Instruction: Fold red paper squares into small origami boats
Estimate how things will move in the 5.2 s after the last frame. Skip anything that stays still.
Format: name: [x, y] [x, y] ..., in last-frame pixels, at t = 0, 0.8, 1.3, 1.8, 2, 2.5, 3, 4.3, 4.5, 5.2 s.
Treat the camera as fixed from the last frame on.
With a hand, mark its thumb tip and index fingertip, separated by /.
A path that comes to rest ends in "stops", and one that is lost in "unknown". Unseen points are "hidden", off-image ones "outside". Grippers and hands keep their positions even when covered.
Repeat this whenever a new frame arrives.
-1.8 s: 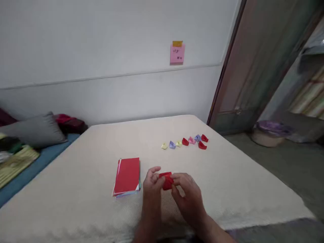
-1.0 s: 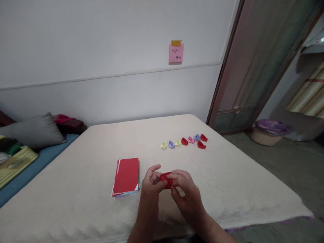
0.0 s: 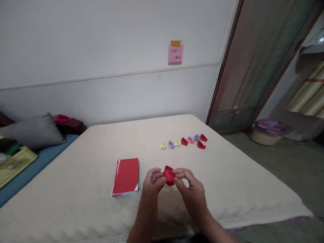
partly folded red origami paper: [169, 175] [168, 178] [169, 179] [169, 180] [170, 180] [169, 181] [168, 184] [170, 181] [171, 180] [171, 183]
left hand: [166, 176]/[161, 170] [163, 177]/[165, 178] [165, 178]/[166, 182] [162, 175]/[166, 182] [163, 176]/[168, 181] [167, 181]/[165, 186] [166, 178]/[164, 186] [167, 178]/[166, 185] [168, 179]/[166, 185] [168, 180]/[168, 188]
right hand: [177, 178]/[176, 181] [177, 174]/[172, 173] [175, 178]/[173, 173] [176, 177]/[173, 173] [177, 177]/[173, 172] [175, 178]/[171, 173] [172, 180]/[171, 174] [173, 176]/[175, 170] [174, 175]/[174, 171] [174, 180]/[176, 182]

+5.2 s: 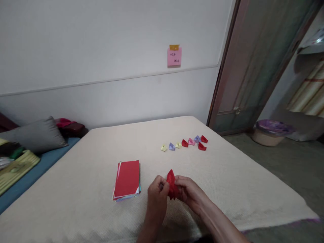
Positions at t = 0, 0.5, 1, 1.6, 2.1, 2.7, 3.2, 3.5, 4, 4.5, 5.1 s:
partly folded red origami paper: [172, 185] [170, 183] [173, 183] [170, 182] [168, 185] [172, 189] [173, 185] [175, 182] [172, 182] [171, 182] [171, 177]
left hand: [169, 182]/[169, 189] [165, 181]/[169, 184] [167, 188]/[173, 184] [167, 178]/[168, 182] [165, 178]/[162, 183] [168, 183]/[170, 187] [168, 175]/[171, 183] [176, 183]/[178, 185] [171, 177]/[172, 183] [171, 177]/[171, 184] [172, 180]/[172, 184]
right hand: [175, 182]/[176, 184] [171, 180]/[171, 180] [180, 182]/[174, 181] [173, 179]/[173, 182] [170, 176]/[168, 181] [172, 178]/[175, 188] [173, 173]/[177, 184] [175, 171]/[179, 182] [173, 175]/[176, 182] [173, 179]/[175, 182] [175, 175]/[179, 180]

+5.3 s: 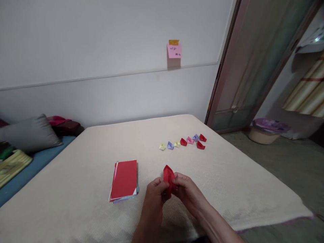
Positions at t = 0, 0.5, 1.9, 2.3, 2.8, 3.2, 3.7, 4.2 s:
partly folded red origami paper: [169, 181] [168, 180] [167, 177] stops
left hand: [169, 183]/[167, 188] [170, 183]/[168, 188] [166, 178]/[167, 183] [171, 182]/[170, 182] [169, 179]/[168, 185] [169, 180]/[167, 187] [172, 185]/[171, 182] [172, 183]/[173, 183]
right hand: [173, 181]/[176, 183] [171, 182]/[172, 182] [171, 180]/[172, 180] [172, 179]/[173, 178] [171, 179]/[173, 177] [171, 181]/[171, 178] [171, 180]/[170, 177] [172, 183]/[173, 179]

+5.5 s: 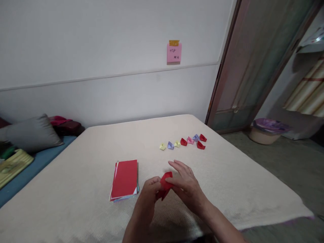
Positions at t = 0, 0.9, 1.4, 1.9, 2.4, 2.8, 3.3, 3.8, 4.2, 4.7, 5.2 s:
partly folded red origami paper: [165, 184] [167, 178] [172, 190] [174, 193] [174, 193] [175, 192] [174, 187] [175, 182] [172, 179] [173, 176] [172, 180]
left hand: [166, 186]/[165, 190] [169, 179]/[173, 179] [168, 184]/[170, 189] [170, 185]/[170, 189] [170, 184]/[171, 187] [171, 185]/[171, 188] [172, 182]/[173, 182] [177, 185]/[174, 187] [173, 183]/[171, 187] [172, 182]/[176, 185] [172, 182]/[170, 177]
right hand: [173, 181]/[167, 182] [175, 180]/[171, 182] [172, 178]/[174, 176] [174, 187]/[174, 181] [176, 185]/[175, 182] [173, 184]/[174, 182] [174, 177]/[175, 180] [176, 173]/[177, 177] [174, 182]/[175, 177] [175, 179]/[176, 175] [174, 178]/[175, 174]

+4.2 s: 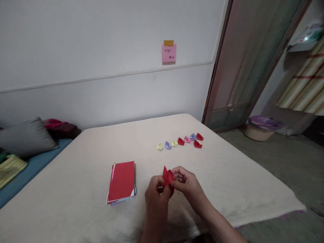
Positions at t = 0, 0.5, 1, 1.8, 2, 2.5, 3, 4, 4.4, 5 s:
partly folded red origami paper: [169, 180] [170, 176] [169, 180] [167, 182] [169, 182] [169, 182] [169, 184] [171, 190] stops
left hand: [169, 184]/[168, 188] [169, 183]/[172, 186] [169, 182]/[167, 178] [167, 183]/[165, 180] [168, 183]/[166, 180] [170, 183]/[171, 182] [168, 182]/[172, 185] [166, 180]/[168, 191] [165, 179]/[169, 189] [165, 179]/[169, 187]

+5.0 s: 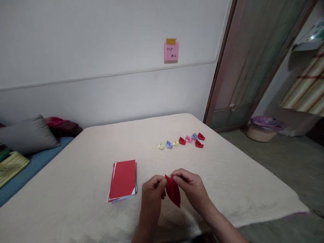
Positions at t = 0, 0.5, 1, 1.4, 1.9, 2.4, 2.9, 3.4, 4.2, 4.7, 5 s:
partly folded red origami paper: [173, 190] [175, 189] [166, 187] [169, 180] [167, 178] [166, 176] [163, 175] [160, 177] [180, 203] [179, 209] [175, 207]
left hand: [167, 178]/[170, 186] [168, 179]/[171, 189] [165, 179]/[165, 187] [165, 177]/[165, 174] [165, 183]/[168, 185] [159, 176]/[153, 166] [163, 178]/[154, 166] [154, 173]/[157, 174] [171, 190]/[173, 194] [170, 191]/[168, 199] [168, 187]/[166, 195]
right hand: [174, 176]/[172, 179] [174, 174]/[174, 177] [174, 185]/[170, 172] [175, 179]/[173, 175] [172, 180]/[171, 175] [173, 179]/[174, 175] [174, 177]/[169, 174] [172, 176]/[171, 186] [184, 187]/[183, 192] [181, 194]/[180, 198] [177, 192]/[174, 198]

